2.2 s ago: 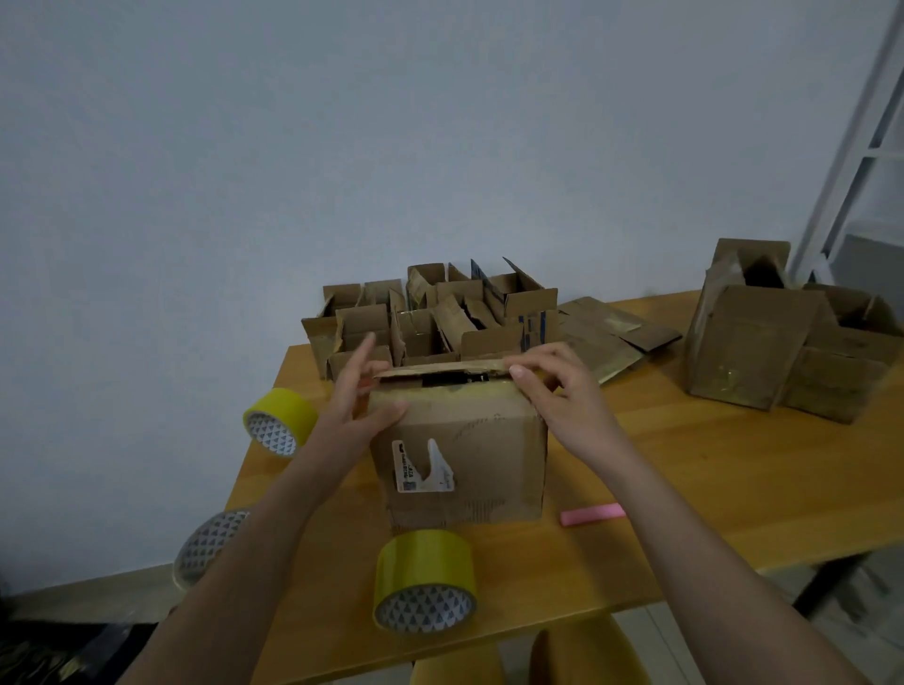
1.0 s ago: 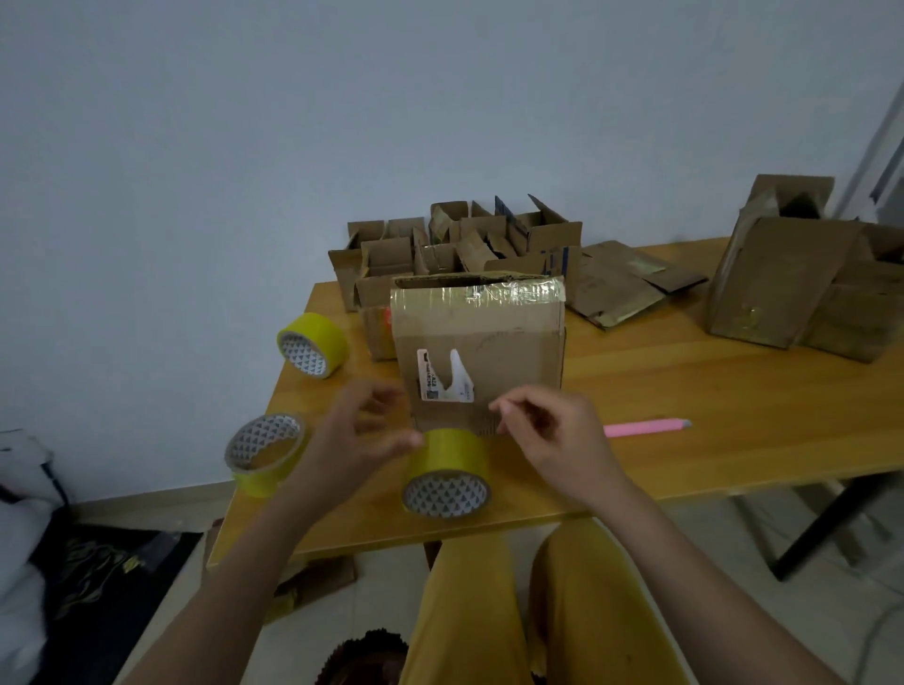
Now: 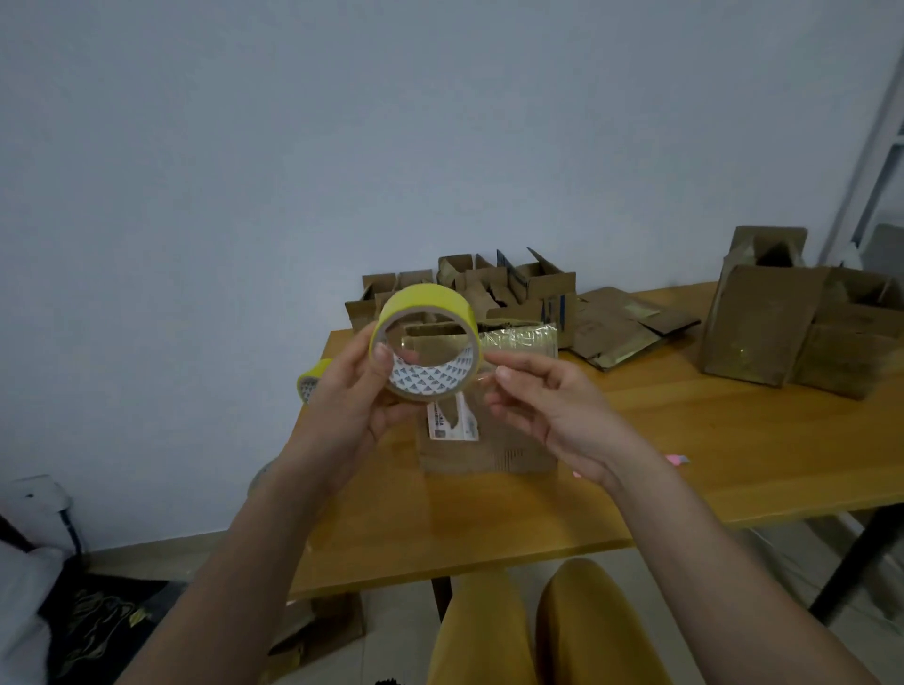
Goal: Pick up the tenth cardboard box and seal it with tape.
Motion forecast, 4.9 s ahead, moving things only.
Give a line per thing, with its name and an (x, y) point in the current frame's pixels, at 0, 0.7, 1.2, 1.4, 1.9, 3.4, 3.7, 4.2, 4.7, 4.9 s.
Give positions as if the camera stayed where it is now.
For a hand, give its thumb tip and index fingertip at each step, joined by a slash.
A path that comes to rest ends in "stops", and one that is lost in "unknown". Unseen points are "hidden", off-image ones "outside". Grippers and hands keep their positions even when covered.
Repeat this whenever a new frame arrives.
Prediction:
yellow tape roll: (425, 342) (452, 308) (465, 312) (475, 322) (493, 301) (470, 304) (475, 304) (469, 308) stops
left hand: (389, 346)/(410, 323) (423, 310)/(424, 326) (435, 321)/(435, 316) (460, 338)/(452, 332) (468, 306)/(471, 333) (441, 299)/(435, 306) (446, 300)/(441, 307) (439, 304)/(436, 307) (444, 310)/(436, 318) (447, 318)/(440, 346)
right hand: (501, 382)/(484, 358) (522, 314)/(521, 310) (524, 319)/(520, 304) (530, 324)/(526, 307) (530, 321)/(530, 312) (555, 332)/(556, 340) (558, 332)/(556, 339) (537, 336)/(545, 354) (508, 352)/(512, 326) (516, 354)/(520, 325)

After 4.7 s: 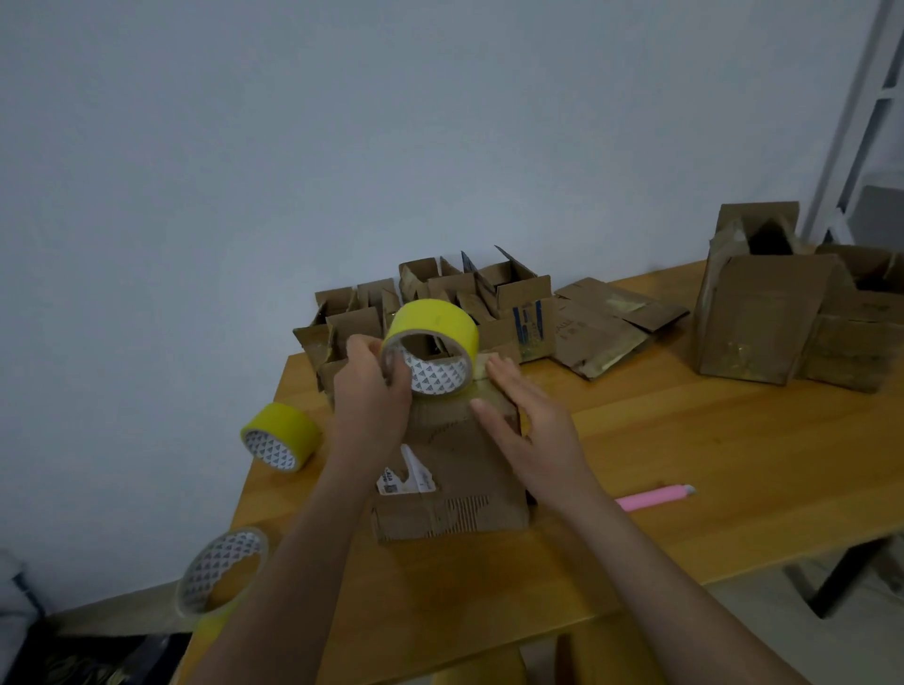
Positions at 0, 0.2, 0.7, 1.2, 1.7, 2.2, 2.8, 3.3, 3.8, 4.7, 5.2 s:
cardboard box with torn white label: (451, 452) (448, 451) (469, 455) (478, 465) (497, 472) (496, 477) (494, 476) stops
yellow tape roll: (431, 347) (429, 346) (438, 351) (423, 377) (452, 371) (474, 357) (481, 339) (470, 342) (494, 349) (505, 323) (508, 312)
left hand: (395, 348)/(387, 358) (399, 357)/(395, 391) (401, 358)/(394, 397) (389, 386)/(377, 414) (412, 370)/(410, 403) (435, 357)/(433, 383) (445, 339)/(453, 366) (441, 341)/(441, 372) (487, 370)/(487, 367) (489, 340)/(480, 338) (492, 321)/(489, 331)
right hand: (474, 398)/(478, 360) (486, 394)/(489, 355) (521, 392)/(505, 352) (520, 401)/(502, 363) (513, 399)/(517, 356) (485, 414)/(508, 344) (494, 406)/(531, 348) (498, 402)/(519, 360) (499, 402)/(516, 367) (503, 399)/(524, 365) (504, 397)/(527, 362)

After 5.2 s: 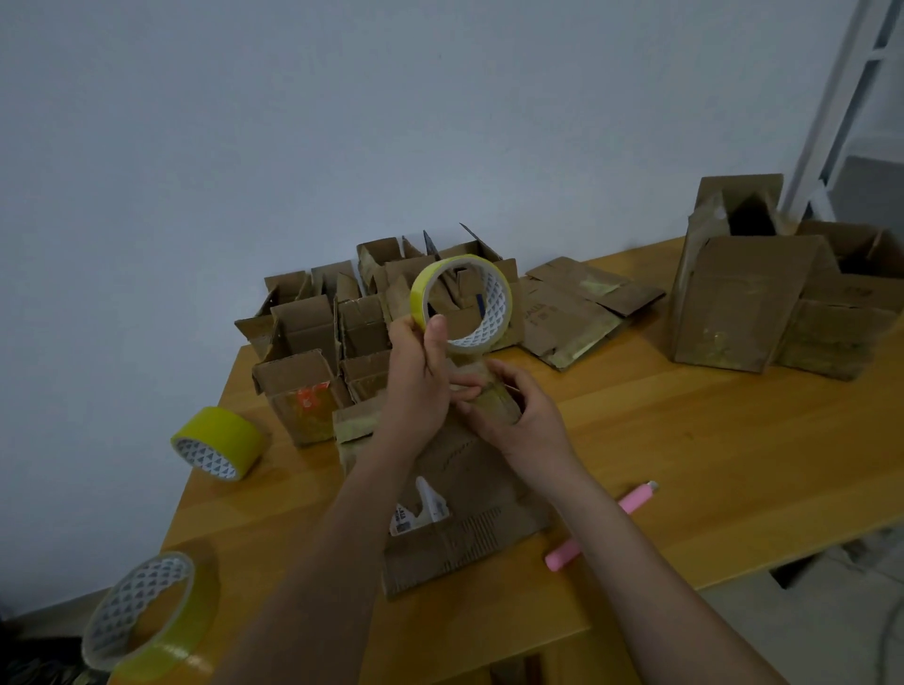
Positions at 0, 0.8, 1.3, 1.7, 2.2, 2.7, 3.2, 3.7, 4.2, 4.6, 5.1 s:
cardboard box with torn white label: (452, 475) (451, 477) (449, 472) (452, 474) (453, 475) (442, 486) (442, 483) (431, 480) (434, 480) (426, 482) (422, 477)
yellow tape roll: (460, 305) (446, 337) (387, 369) (386, 387) (399, 394) (407, 386) (385, 396) (375, 404) (349, 417) (345, 419) (295, 455)
left hand: (441, 317)/(440, 327) (437, 354)/(417, 356) (370, 390)/(360, 393) (368, 414)/(361, 400) (379, 419)/(368, 411) (391, 430)/(364, 392) (371, 436)/(359, 418) (371, 455)/(350, 430) (347, 457)/(325, 437) (349, 473)/(330, 442) (298, 495)/(289, 467)
right hand: (458, 402)/(486, 359) (467, 402)/(481, 371) (465, 402)/(479, 369) (491, 372)/(476, 395) (474, 384)/(487, 373) (459, 421)/(448, 406) (459, 422)/(447, 400) (429, 429)/(417, 408) (431, 429)/(415, 409) (407, 447)/(400, 415) (390, 440)/(384, 402)

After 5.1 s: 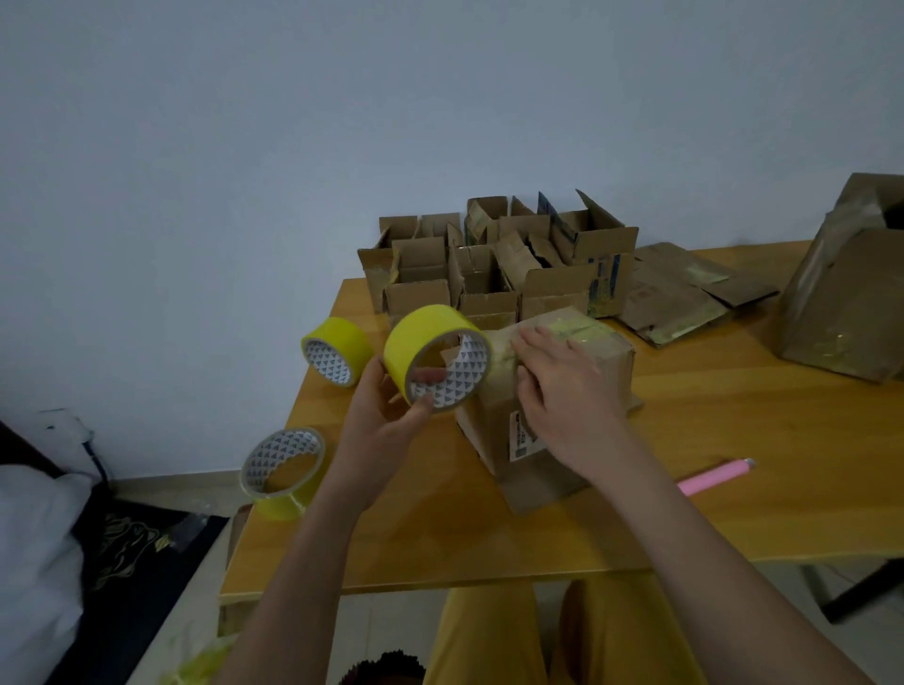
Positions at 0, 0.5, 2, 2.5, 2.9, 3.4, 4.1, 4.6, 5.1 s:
cardboard box with torn white label: (537, 403) (536, 397) (548, 380) stops
yellow tape roll: (436, 357) (420, 391) (465, 461) (476, 453) (481, 453) (478, 462) (464, 467) stops
pink utility knife: (692, 486) (692, 486) (692, 486) (692, 486) (693, 482) (675, 416) (580, 409) (667, 400) hidden
left hand: (434, 392)/(430, 366) (416, 418)/(405, 387) (477, 397)/(474, 392) (484, 389)/(483, 397) (482, 387)/(488, 395) (488, 398)/(485, 400) (490, 405)/(486, 408) stops
right hand: (517, 362)/(509, 331) (508, 368)/(494, 350) (487, 375)/(516, 352) (511, 395)/(516, 342) (711, 457)/(689, 459) (590, 391)/(588, 384) (528, 399)/(535, 410) (627, 366)/(617, 362) (537, 376)/(551, 340)

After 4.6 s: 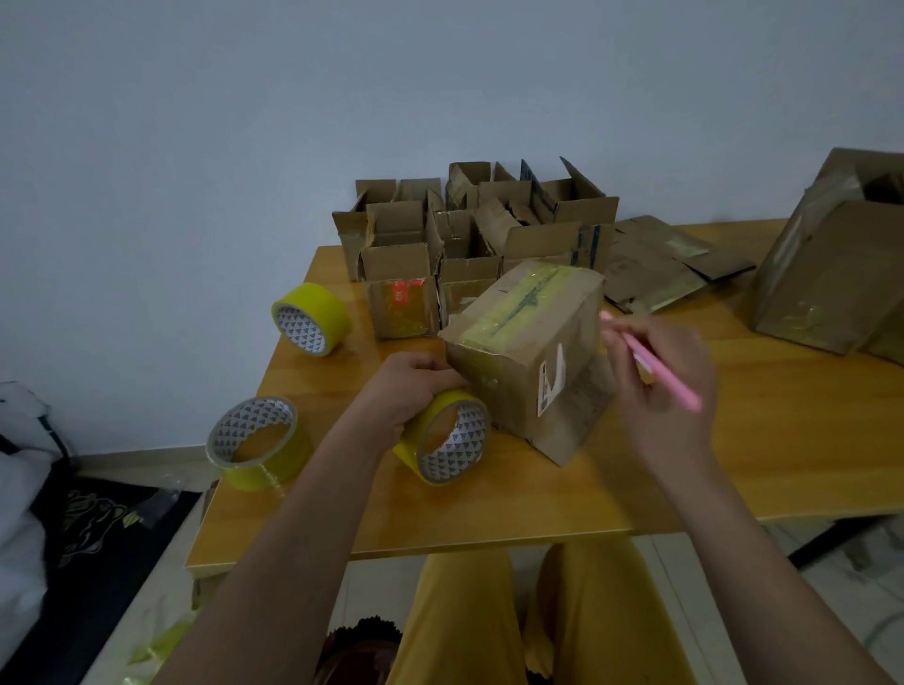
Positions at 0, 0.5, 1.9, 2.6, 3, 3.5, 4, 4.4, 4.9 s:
cardboard box with torn white label: (525, 350) (525, 350) (525, 350) (525, 350) (543, 343) (517, 337) (516, 340) (551, 320) (738, 290)
yellow tape roll: (442, 436) (445, 435) (430, 447) (498, 458) stops
pink utility knife: (651, 363) hidden (645, 417) stops
left hand: (469, 378)/(463, 380) (471, 374)/(467, 376) (436, 463)/(415, 401) (511, 372)/(479, 350) (508, 314)/(475, 316) (462, 306)/(455, 320) (465, 310)/(456, 338) (495, 304)/(489, 328) (632, 320)/(654, 309)
right hand: (610, 331)/(600, 327) (520, 342)/(534, 306) (477, 421)/(489, 468) (555, 451)/(580, 439) (627, 341)/(632, 336) (572, 277)/(572, 267) (568, 278)/(573, 282) (624, 262)/(609, 270) (844, 296)/(890, 255)

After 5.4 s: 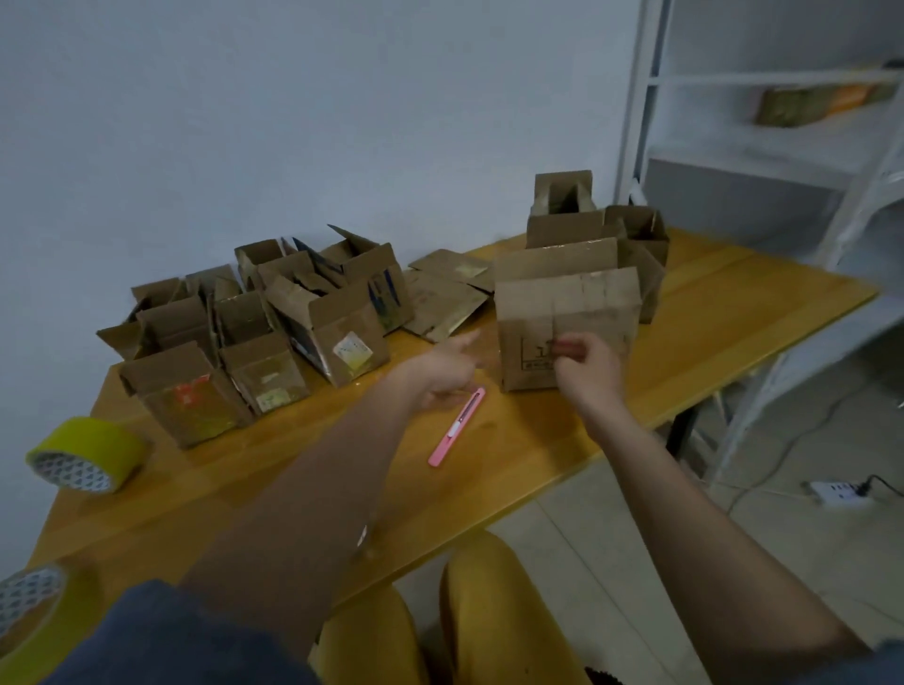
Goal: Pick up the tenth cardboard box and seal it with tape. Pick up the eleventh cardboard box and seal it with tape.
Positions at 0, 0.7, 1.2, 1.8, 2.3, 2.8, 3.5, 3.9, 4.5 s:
brown cardboard box with printed lettering: (448, 290) (446, 286) (447, 282) (439, 222) (390, 273) (287, 366) (250, 408) (271, 393) (278, 395)
left hand: (471, 381)/(481, 329) (355, 365)/(368, 319) (371, 367)/(384, 318) (363, 351)/(379, 316) (310, 240)/(288, 170) (151, 277)/(117, 277) (196, 392)/(142, 323) (170, 369)/(167, 314) (243, 384)/(224, 320)
right hand: (561, 362)/(559, 337) (437, 335)/(448, 316) (435, 316)/(450, 296) (413, 275)/(425, 234) (400, 261)/(390, 208) (360, 277)/(342, 246) (317, 310)/(305, 309) (320, 306)/(307, 339) (321, 314)/(306, 342)

